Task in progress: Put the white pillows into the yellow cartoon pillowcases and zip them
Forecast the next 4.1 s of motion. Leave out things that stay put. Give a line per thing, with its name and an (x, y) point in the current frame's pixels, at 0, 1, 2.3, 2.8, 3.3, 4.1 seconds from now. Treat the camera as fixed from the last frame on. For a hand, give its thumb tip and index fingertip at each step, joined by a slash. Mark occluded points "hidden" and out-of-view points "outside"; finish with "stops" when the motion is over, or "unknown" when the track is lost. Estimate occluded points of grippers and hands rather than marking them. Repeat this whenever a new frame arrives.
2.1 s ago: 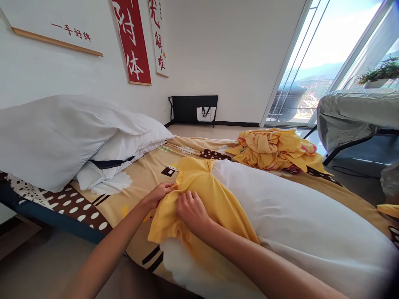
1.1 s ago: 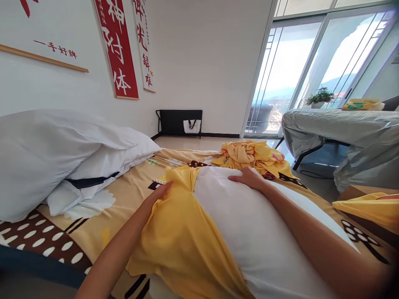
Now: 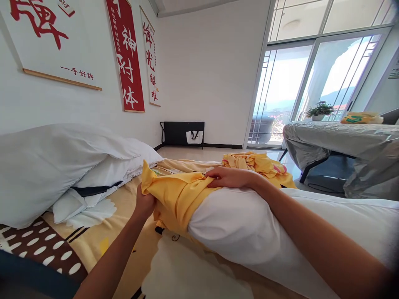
white pillow: (262, 228) (274, 222) (281, 231) (294, 232) (305, 237) (294, 231)
yellow cartoon pillowcase: (178, 198) (185, 187) (189, 192) (182, 185) (187, 198) (192, 187)
left hand: (160, 188)/(156, 187) (158, 175)/(157, 170) (154, 172)/(144, 164) (210, 178)/(211, 180) (209, 170)/(204, 175) (195, 162)/(193, 169)
right hand: (207, 185)/(204, 186) (243, 163)/(245, 166) (279, 176)/(279, 175) (272, 166)/(272, 162) (222, 177)/(222, 175) (263, 167)/(251, 164)

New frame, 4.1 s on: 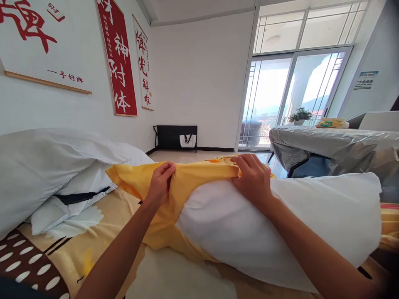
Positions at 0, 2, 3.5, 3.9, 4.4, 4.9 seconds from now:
white pillow: (262, 226) (266, 229) (251, 240) (253, 241) (251, 236) (246, 231)
yellow cartoon pillowcase: (175, 189) (182, 191) (189, 206) (189, 205) (203, 199) (200, 199)
left hand: (178, 165)/(176, 172) (242, 198)/(242, 197) (145, 181)/(145, 175) (129, 183)/(133, 176) (142, 183)/(142, 179) (130, 187)/(138, 185)
right hand: (239, 168)/(230, 166) (240, 194)/(241, 174) (216, 168)/(217, 173) (219, 171)/(220, 178) (163, 183)/(158, 182) (151, 181)/(149, 179)

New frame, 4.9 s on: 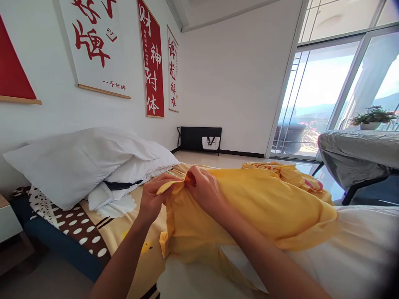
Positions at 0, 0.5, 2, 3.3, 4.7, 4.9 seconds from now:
white pillow: (312, 257) (322, 259) (316, 255) (296, 259) (328, 268) (324, 266)
yellow cartoon pillowcase: (243, 208) (245, 207) (239, 208) (223, 206) (212, 211) (213, 203)
left hand: (173, 184)/(178, 183) (160, 177)/(170, 167) (169, 175)/(169, 177) (167, 164)/(164, 167) (153, 167)/(149, 168) (154, 163)/(150, 167)
right hand: (187, 181)/(186, 179) (199, 167)/(198, 175) (184, 184)/(183, 187) (224, 162)/(224, 170) (274, 189)/(280, 200) (284, 173)/(291, 184)

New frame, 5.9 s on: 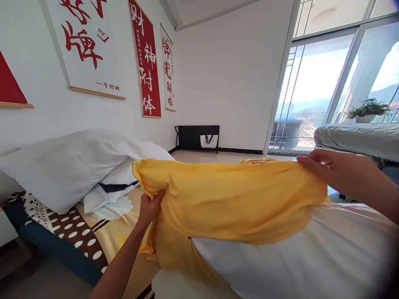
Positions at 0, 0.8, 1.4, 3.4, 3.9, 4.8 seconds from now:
white pillow: (293, 257) (281, 249) (258, 223) (264, 249) (270, 264) (288, 260)
yellow cartoon pillowcase: (212, 206) (194, 207) (190, 222) (176, 220) (175, 208) (179, 196)
left hand: (165, 192)/(163, 186) (163, 195)/(164, 186) (179, 204)/(179, 193) (232, 211)/(234, 204) (244, 185)/(245, 186) (225, 209)/(229, 215)

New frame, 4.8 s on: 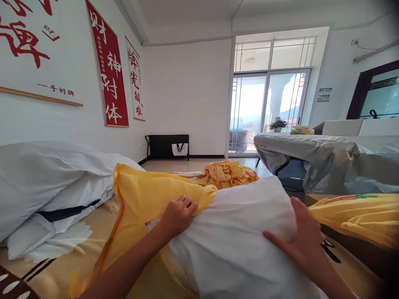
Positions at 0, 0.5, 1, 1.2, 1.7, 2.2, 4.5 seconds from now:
white pillow: (231, 233) (240, 206) (192, 227) (192, 230) (203, 233) (205, 290) (205, 290)
yellow cartoon pillowcase: (147, 203) (151, 188) (188, 188) (188, 188) (189, 189) (190, 197) hidden
left hand: (189, 207)/(192, 211) (187, 178)/(189, 187) (159, 214)/(165, 215) (171, 212)/(177, 204) (191, 196)/(196, 195) (142, 222)/(145, 219) unknown

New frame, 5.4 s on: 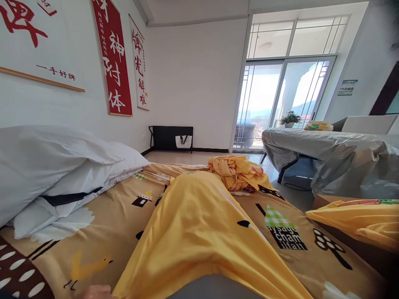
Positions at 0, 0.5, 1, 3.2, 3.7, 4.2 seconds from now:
white pillow: (206, 287) (206, 287) (206, 287) (201, 237) (208, 193) (204, 208)
yellow cartoon pillowcase: hidden (203, 198) (201, 183) (199, 187) (172, 166) (197, 181)

